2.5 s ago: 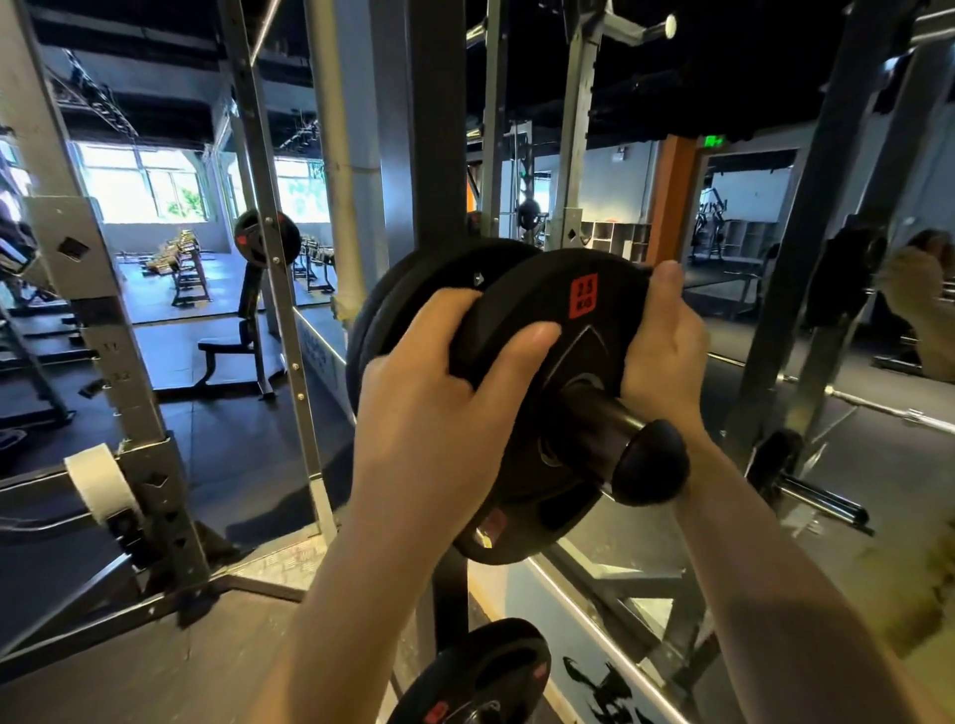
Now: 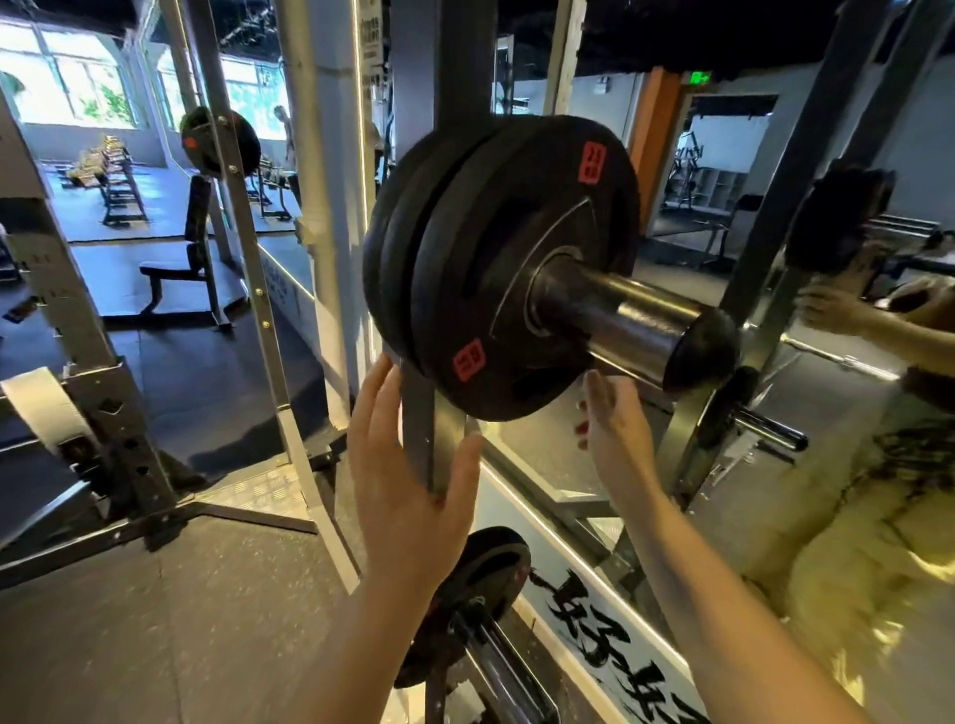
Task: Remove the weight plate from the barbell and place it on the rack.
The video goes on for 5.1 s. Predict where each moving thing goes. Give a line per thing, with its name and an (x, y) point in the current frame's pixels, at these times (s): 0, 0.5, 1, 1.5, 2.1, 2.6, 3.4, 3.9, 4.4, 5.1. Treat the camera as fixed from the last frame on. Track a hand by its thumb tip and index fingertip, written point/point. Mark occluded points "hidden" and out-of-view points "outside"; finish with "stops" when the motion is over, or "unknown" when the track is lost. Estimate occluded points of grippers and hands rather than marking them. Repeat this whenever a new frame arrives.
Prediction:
larger black weight plate: (466, 605) (457, 582) (433, 590) (430, 610) (462, 588) (443, 625) (471, 633) (475, 659) (504, 652) (531, 668)
left hand: (473, 428)/(395, 365) (452, 609)/(422, 549) (419, 626)/(411, 599) (413, 675)/(402, 640) (434, 642)/(425, 610) (432, 714)/(427, 672) (444, 694)/(436, 666) outside/(442, 693) (468, 713)/(462, 684) outside/(495, 701)
right hand: (589, 367)/(579, 374) (500, 574)/(509, 555) (484, 577)/(462, 528) (459, 601)/(441, 544) (512, 576)/(497, 548) (481, 596)/(469, 551) (530, 607)/(513, 571) (526, 623)/(515, 582) (557, 630)/(539, 593) (569, 647)/(561, 620)

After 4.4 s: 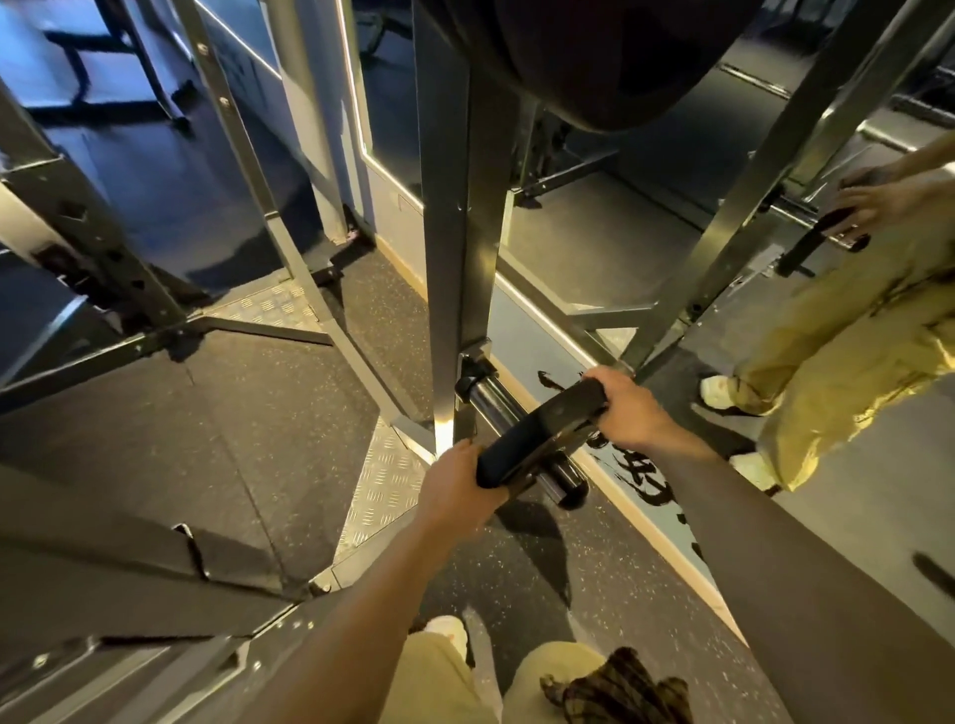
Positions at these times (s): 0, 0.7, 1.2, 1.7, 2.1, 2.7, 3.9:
larger black weight plate: (543, 434) (571, 446) (546, 476) (585, 470) (574, 492) (605, 579) outside
left hand: (507, 482)/(500, 460) (539, 492)/(533, 473) (518, 542)/(515, 506) (553, 533)/(549, 497) (542, 556)/(545, 520) (567, 621)/(569, 596) outside
right hand: (593, 417)/(576, 385) (605, 431)/(596, 408) (596, 442)/(585, 407) (623, 454)/(615, 434) (626, 452)/(616, 445) (651, 573)/(640, 556) outside

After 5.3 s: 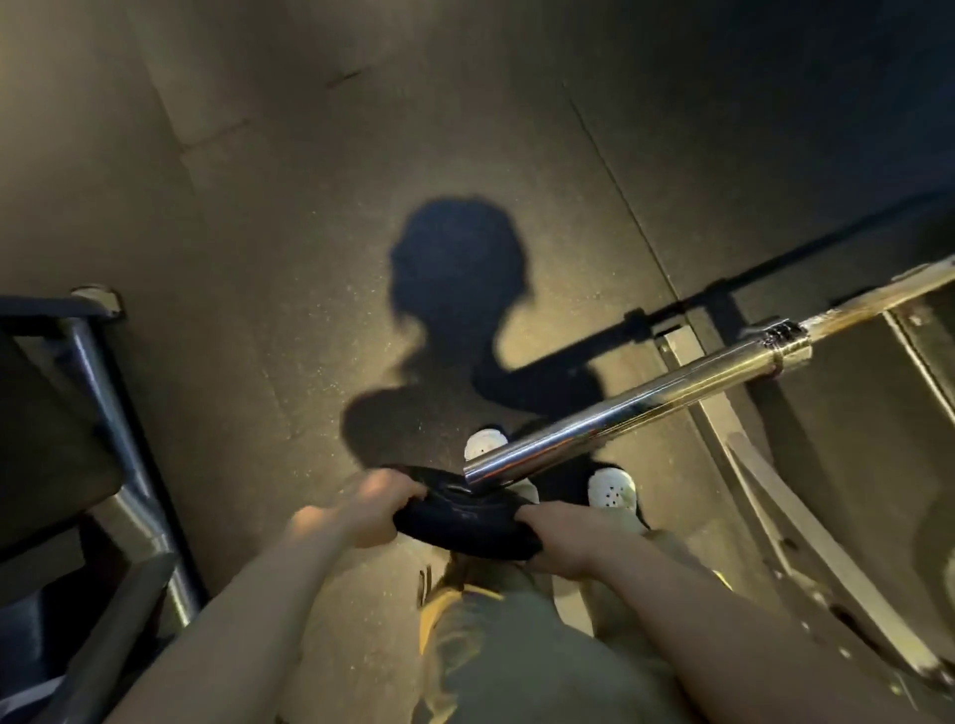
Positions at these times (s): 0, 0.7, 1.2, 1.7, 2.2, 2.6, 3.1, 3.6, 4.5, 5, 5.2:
larger black weight plate: (466, 517) (479, 507) (470, 483) (463, 488) (534, 464) (555, 449) (579, 441) (622, 426) (626, 417) (690, 396) (702, 389)
left hand: (412, 517)/(432, 519) (446, 452)/(460, 453) (437, 423)/(454, 429) (471, 430)/(439, 424) (536, 411)/(504, 395) (557, 385)/(508, 379) (593, 391)/(546, 363) (630, 372)/(586, 347) (652, 403)/(585, 364) (712, 363)/(639, 323) (736, 373)/(664, 329)
right hand: (523, 557)/(513, 530) (487, 571)/(490, 533) (473, 550)/(484, 526) (443, 518)/(458, 510) (526, 489)/(534, 486) (547, 465)/(547, 461) (559, 487)/(562, 457) (603, 466)/(603, 439) (628, 507)/(621, 468) (681, 454)/(689, 439) (693, 460)/(693, 438)

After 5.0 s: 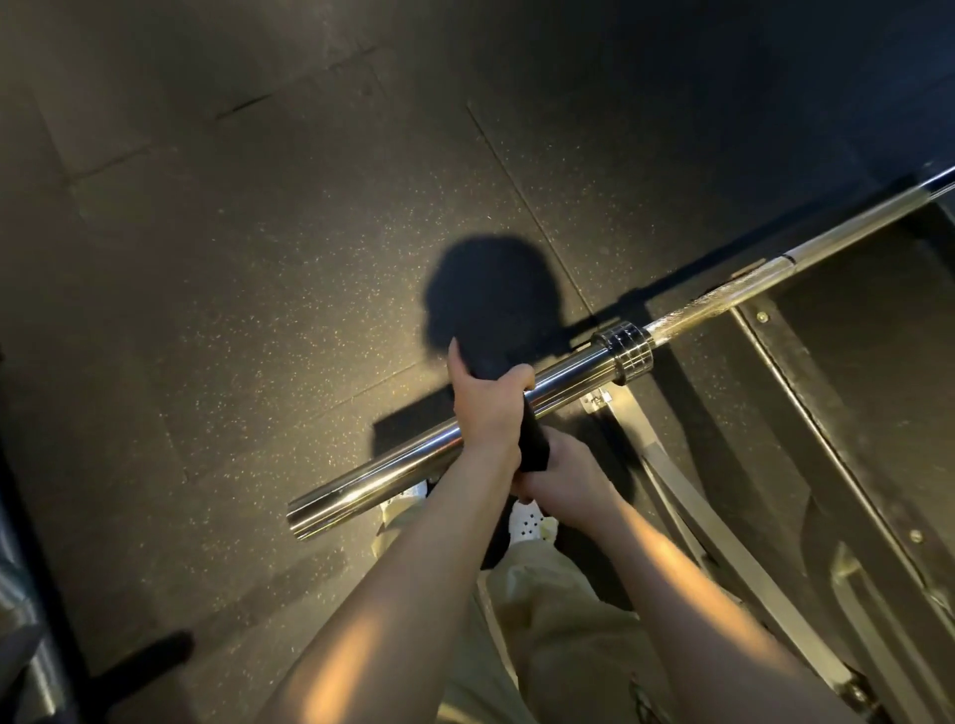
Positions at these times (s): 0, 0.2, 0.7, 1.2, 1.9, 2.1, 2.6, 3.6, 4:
larger black weight plate: (510, 412) (517, 408) (510, 390) (547, 392) (576, 350) (581, 358) (565, 335) hidden hidden
left hand: (531, 374)/(462, 335) (556, 384)/(482, 341) (551, 360)/(488, 330) (595, 355)/(517, 317) (621, 302)/(560, 284) (631, 313)/(562, 285) (706, 411)/(623, 383) unknown
right hand: (502, 478)/(508, 461) (521, 483)/(522, 458) (534, 464)/(535, 446) (564, 461)/(566, 425) (605, 392)/(611, 368) (629, 424)/(640, 385) (787, 607)/(782, 599) unknown

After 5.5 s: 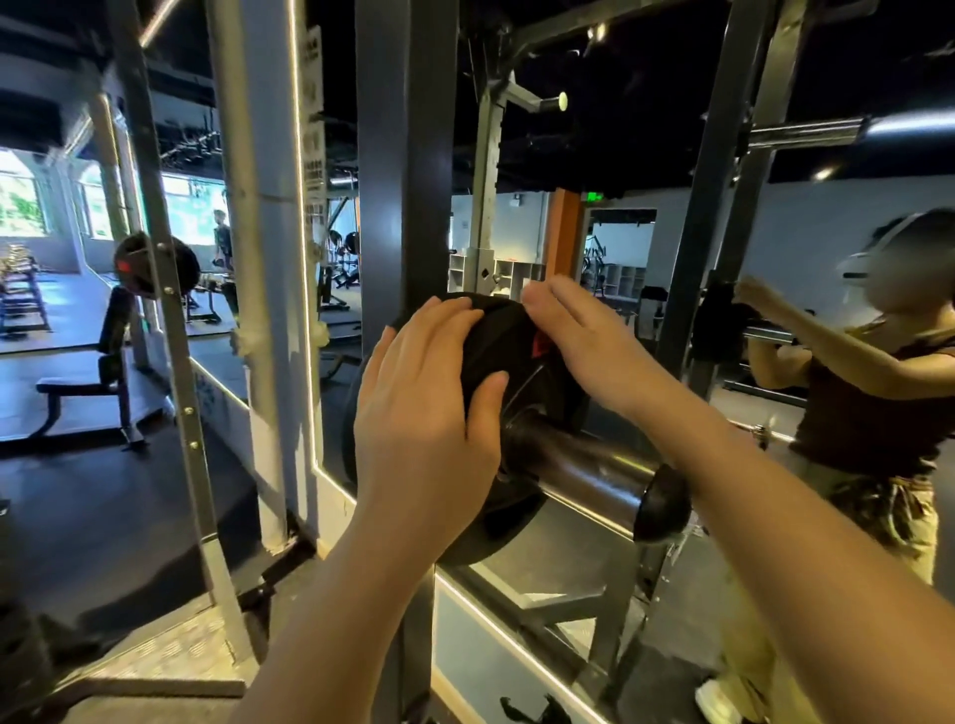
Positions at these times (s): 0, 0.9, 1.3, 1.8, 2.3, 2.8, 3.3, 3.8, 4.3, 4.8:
small black 2.5 kg weight plate: (500, 430) (545, 444) (567, 443) (583, 461) (678, 526) (702, 525) (707, 520) (858, 637) outside hidden
left hand: (496, 368)/(475, 308) (528, 366)/(510, 304) (554, 355)/(504, 319) (618, 325)/(557, 291) (607, 549)/(547, 501) (687, 464)/(605, 440) (730, 408)/(683, 405) (762, 572)/(709, 550) outside unknown
right hand: (517, 275)/(518, 320) (578, 300)/(539, 329) (563, 300)/(546, 340) (624, 292)/(565, 365) (568, 303)/(607, 372) (678, 274)/(645, 360) (725, 311)/(684, 373) (768, 332)/(739, 429) (721, 613)/(709, 689) unknown

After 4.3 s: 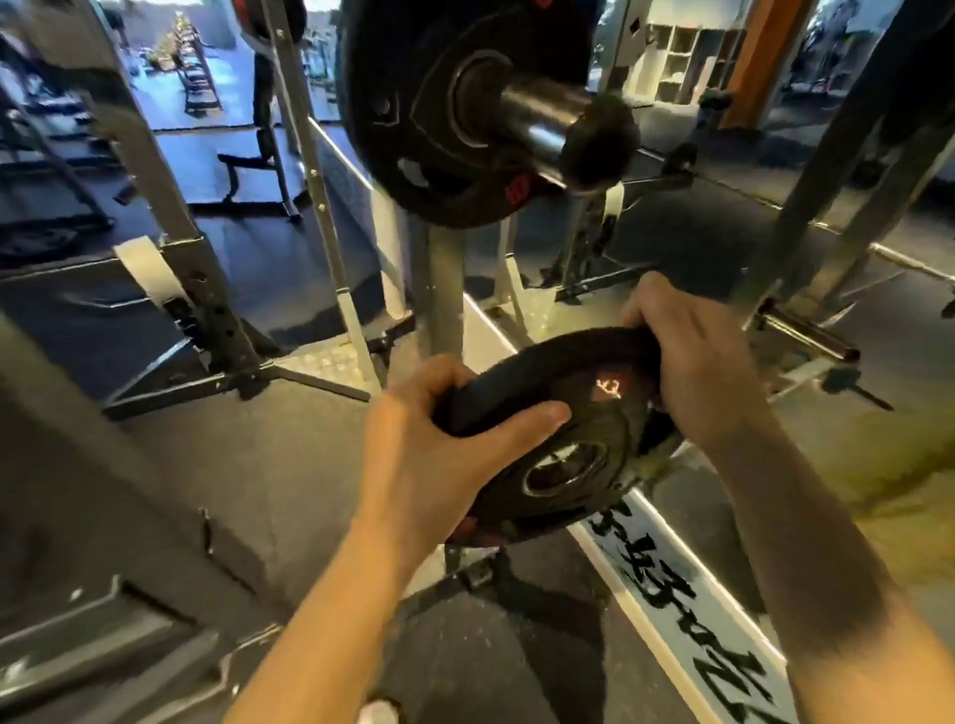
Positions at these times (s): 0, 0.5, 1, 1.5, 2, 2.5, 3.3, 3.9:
small black 2.5 kg weight plate: (555, 440) outside hidden hidden hidden hidden hidden hidden
left hand: (563, 418)/(504, 413) outside unknown
right hand: (640, 273)/(613, 342) outside unknown

